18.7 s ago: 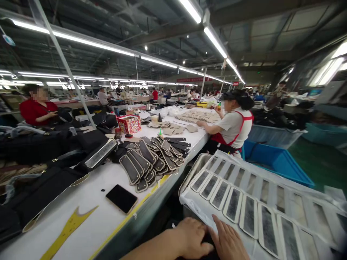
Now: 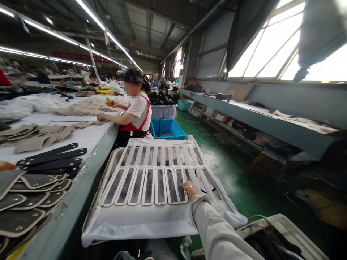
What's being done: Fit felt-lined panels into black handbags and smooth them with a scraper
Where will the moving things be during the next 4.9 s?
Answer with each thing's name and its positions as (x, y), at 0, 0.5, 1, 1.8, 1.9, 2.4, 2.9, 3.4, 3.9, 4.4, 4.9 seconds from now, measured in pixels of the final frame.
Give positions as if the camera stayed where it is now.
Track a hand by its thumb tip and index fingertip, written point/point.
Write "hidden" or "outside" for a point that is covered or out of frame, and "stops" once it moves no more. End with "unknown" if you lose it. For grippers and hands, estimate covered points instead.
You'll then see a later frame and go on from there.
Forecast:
felt-lined panel with black flap: (182, 185) (189, 185) (179, 201) outside outside outside outside outside outside outside outside
right hand: (180, 182)/(182, 183) (188, 182)/(188, 182) (183, 194)/(176, 186) outside/(99, 246) outside/(99, 251) outside outside outside outside outside outside/(144, 257)

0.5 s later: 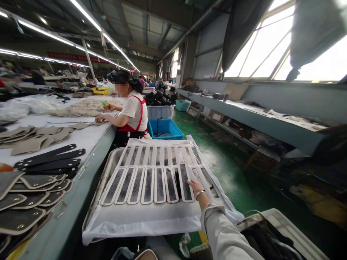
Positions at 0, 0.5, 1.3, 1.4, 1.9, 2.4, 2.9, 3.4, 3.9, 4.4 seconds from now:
felt-lined panel with black flap: (185, 182) (174, 198) outside outside outside outside outside outside outside outside
right hand: (184, 179)/(185, 179) (178, 188)/(172, 181) outside/(101, 234) outside/(100, 239) outside outside outside outside outside outside/(143, 248)

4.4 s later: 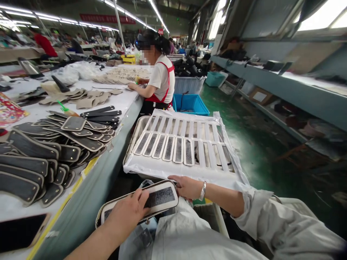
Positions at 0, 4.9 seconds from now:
black handbag with beige lining: (138, 209) (140, 218)
left hand: (145, 206)/(148, 195) (102, 213)/(101, 228)
right hand: (174, 191)/(168, 180) (177, 173)/(175, 183)

